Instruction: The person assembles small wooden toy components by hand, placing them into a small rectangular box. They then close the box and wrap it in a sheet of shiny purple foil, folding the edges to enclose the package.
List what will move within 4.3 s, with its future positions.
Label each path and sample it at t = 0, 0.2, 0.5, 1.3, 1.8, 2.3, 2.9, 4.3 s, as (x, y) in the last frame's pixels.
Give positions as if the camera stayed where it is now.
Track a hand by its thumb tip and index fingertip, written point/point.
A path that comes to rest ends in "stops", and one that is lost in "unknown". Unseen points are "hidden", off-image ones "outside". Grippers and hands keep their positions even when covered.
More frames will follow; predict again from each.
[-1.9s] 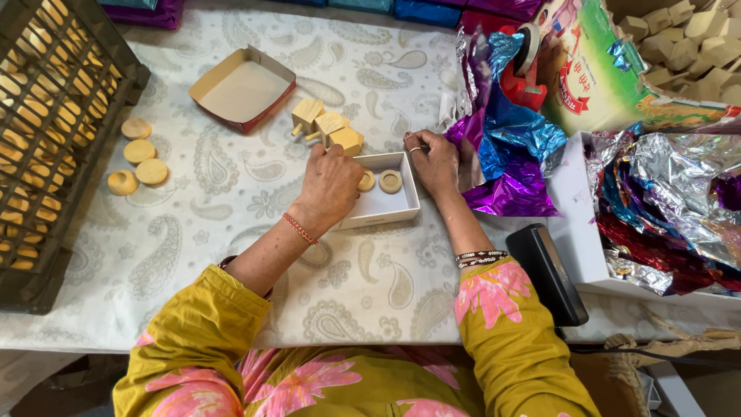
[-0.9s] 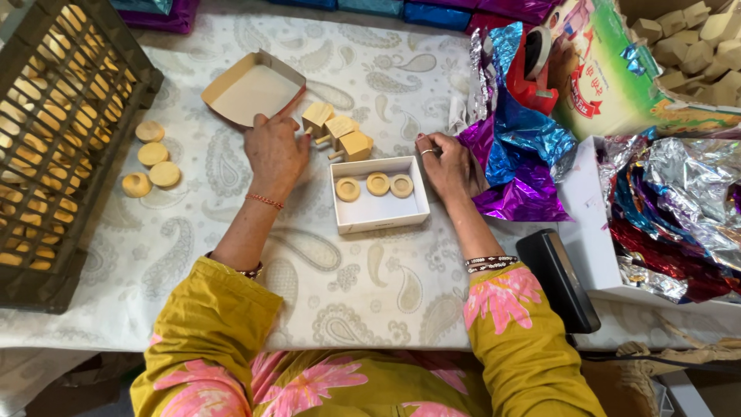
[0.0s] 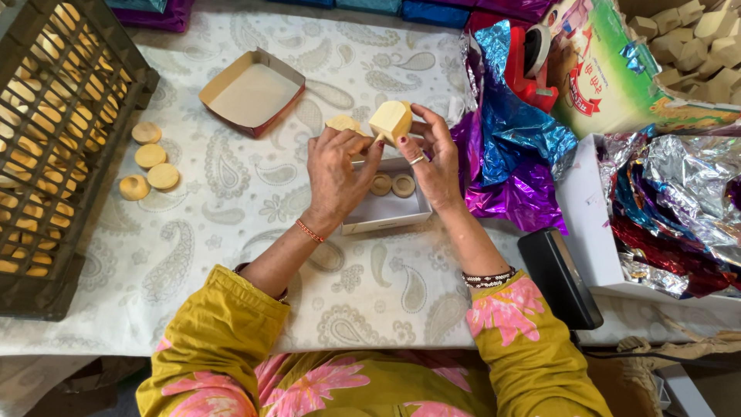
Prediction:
wooden spinning top: (390, 119) (406, 130) (437, 130) (409, 160) (403, 173) (405, 185) stops
wooden spinning top: (340, 125) (340, 125) (340, 125) (340, 125) (340, 125) (340, 125) (340, 125) (395, 128)
left hand: (379, 147)/(374, 147) (393, 159)/(390, 155) (400, 193)/(401, 186) (383, 182)/(384, 170) (381, 189)/(385, 177) (371, 171)/(373, 166) (334, 145)/(325, 121) (394, 168)/(383, 160)
right hand: (403, 138)/(415, 109) (407, 136)/(420, 102) (435, 127)/(447, 99) (401, 166)/(408, 138) (401, 183)/(402, 157) (421, 148)/(422, 145) (423, 150)/(427, 149) (401, 142)/(414, 120)

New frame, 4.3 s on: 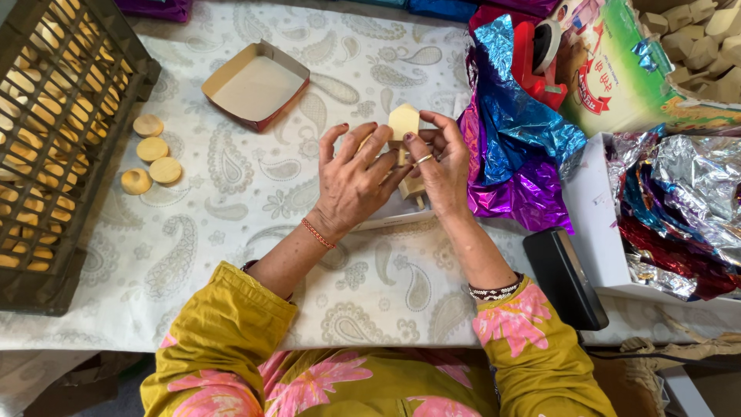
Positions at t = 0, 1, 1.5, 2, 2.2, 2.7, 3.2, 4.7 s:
wooden spinning top: (403, 123) (384, 152) (386, 159) (384, 171) (382, 175) (380, 179) (386, 177) (386, 186)
left hand: (402, 164)/(391, 156) (361, 182)/(364, 177) (358, 191)/(367, 181) (348, 180)/(355, 169) (348, 180)/(354, 173) (352, 182)/(362, 172) (358, 184)/(367, 180) (345, 151)/(335, 155)
right hand: (410, 137)/(422, 115) (387, 168)/(391, 138) (386, 170)/(395, 147) (375, 190)/(394, 174) (374, 195)/(394, 179) (372, 204)/(387, 172) (382, 193)/(391, 165) (420, 133)/(429, 138)

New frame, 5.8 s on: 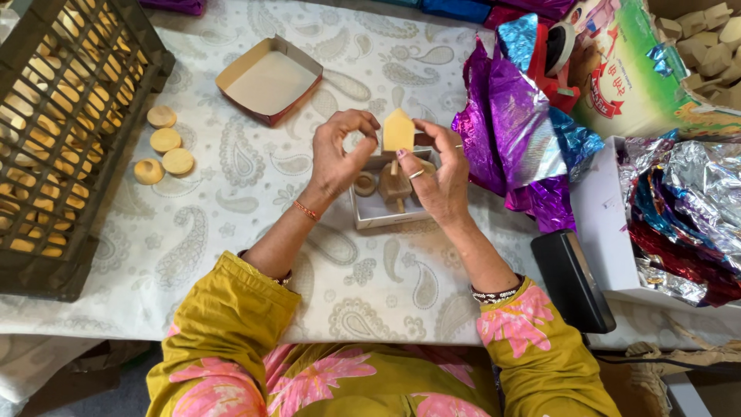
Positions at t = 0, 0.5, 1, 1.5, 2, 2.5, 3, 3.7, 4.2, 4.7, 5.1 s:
wooden spinning top: (398, 132) (380, 149) (367, 170) (369, 181) (367, 181) stops
left hand: (374, 141)/(375, 137) (379, 143)/(380, 125) (355, 125)/(369, 129) (365, 153)/(372, 157) (368, 152)/(373, 157) (370, 152)/(374, 159) (373, 136)/(373, 130) (413, 174)/(416, 152) (407, 176)/(411, 153) (398, 182)/(405, 165) (379, 145)/(378, 137)
right hand: (402, 153)/(416, 124) (369, 179)/(392, 129) (354, 193)/(371, 142) (362, 206)/(365, 155) (363, 205)/(368, 165) (363, 203)/(367, 166) (442, 137)/(432, 110) (467, 182)/(434, 108) (420, 217)/(411, 131) (396, 227)/(394, 144) (397, 211)/(394, 142)

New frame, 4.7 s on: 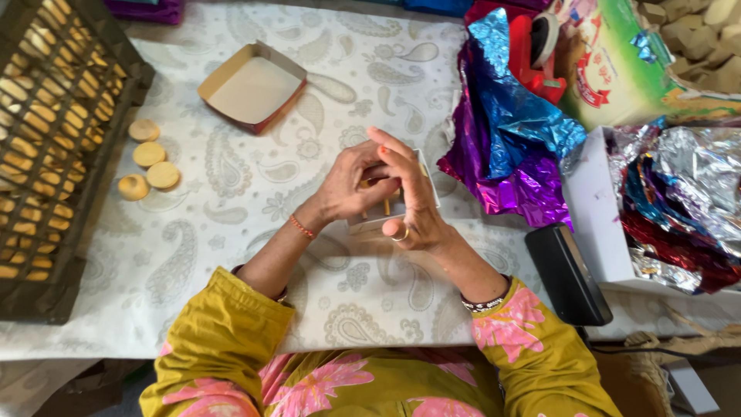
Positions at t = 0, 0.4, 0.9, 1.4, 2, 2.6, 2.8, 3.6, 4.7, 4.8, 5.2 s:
white cardboard box base: (388, 204) (388, 204) (388, 204) (388, 204) (388, 204) (388, 204) (388, 204) (401, 233) (393, 204) (386, 200) (370, 175)
red and orange box lid: (252, 87) (252, 87) (281, 88) (372, 111) (379, 156) (386, 179) (387, 181) (392, 188) (372, 168) (362, 164) (342, 138)
left hand: (390, 183)/(397, 165) (370, 146)/(368, 138) (281, 114)/(282, 109) (314, 100)/(323, 105) (330, 132)/(342, 133) (362, 147)/(355, 156) (364, 148)/(355, 159) (374, 155)/(367, 160) (382, 213)/(393, 147) (372, 209)/(385, 145) (354, 181)/(360, 123)
right hand: (389, 230)/(384, 146) (389, 213)/(384, 144) (457, 122)/(440, 121) (428, 140)/(452, 97) (429, 133)/(430, 133) (424, 165)/(431, 160) (424, 171)/(431, 159) (424, 175)/(433, 157) (405, 158)/(408, 146) (402, 156)/(406, 144) (391, 162)/(387, 142)

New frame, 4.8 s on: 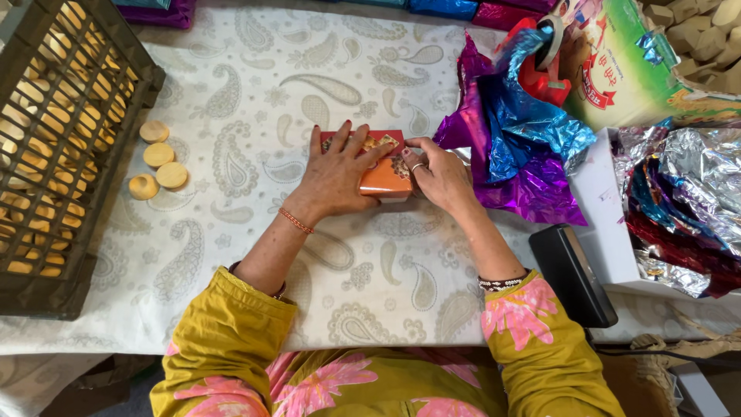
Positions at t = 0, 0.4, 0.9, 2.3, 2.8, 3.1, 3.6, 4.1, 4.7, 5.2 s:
white cardboard box base: (388, 198) (373, 173) (324, 132) (311, 146) stops
red and orange box lid: (366, 163) (346, 137) (295, 107) stops
purple foil sheet: hidden hidden hidden (459, 151) (460, 141) (463, 134) (476, 130) (462, 127) (468, 129) (475, 137)
left hand: (376, 207)/(389, 144) (359, 180)/(365, 122) (324, 139)/(305, 93) (435, 151)/(433, 126) (432, 154)/(438, 124) (431, 152)/(434, 125) (429, 151)/(434, 130) (456, 170)/(446, 152) (444, 159)/(440, 156) (444, 158)/(438, 158)
right hand: (406, 155)/(410, 143) (395, 161)/(391, 141) (506, 104)/(505, 99) (477, 120)/(480, 127) (456, 126)/(474, 121) (494, 129)/(506, 116) (520, 118)/(518, 116) (470, 127)/(472, 124) (479, 131)/(483, 123) (493, 127)/(507, 111)

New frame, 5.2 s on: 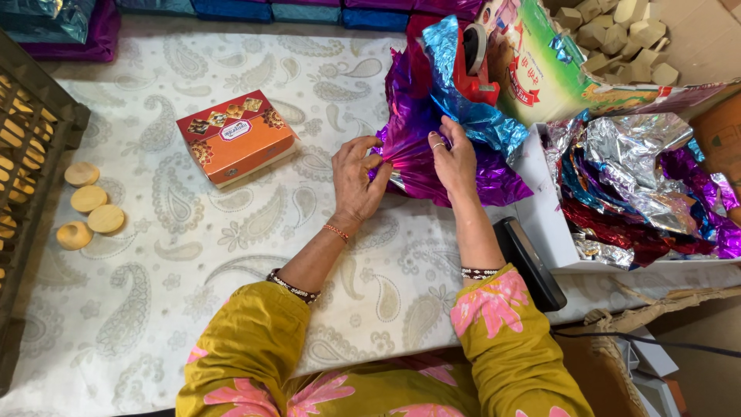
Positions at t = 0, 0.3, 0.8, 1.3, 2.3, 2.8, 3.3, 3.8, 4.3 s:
purple foil sheet: (416, 145) (413, 140) (409, 137) (412, 141) (230, 150) (225, 148) (224, 142) (233, 132) (224, 126)
left hand: (389, 167)/(384, 168) (386, 165)/(383, 165) (389, 165)/(385, 166) (377, 151)/(376, 157) (94, 154)/(106, 154) (110, 154)/(121, 172) (113, 153)/(111, 165) (120, 147)/(115, 150) (125, 157)/(134, 168)
right hand: (432, 134)/(443, 118) (430, 138)/(439, 123) (438, 129)/(445, 117) (450, 128)/(457, 118) (412, 136)/(419, 130) (387, 143)/(391, 139) (292, 43)/(277, 53) (320, 33)/(302, 47) (340, 23)/(326, 37)

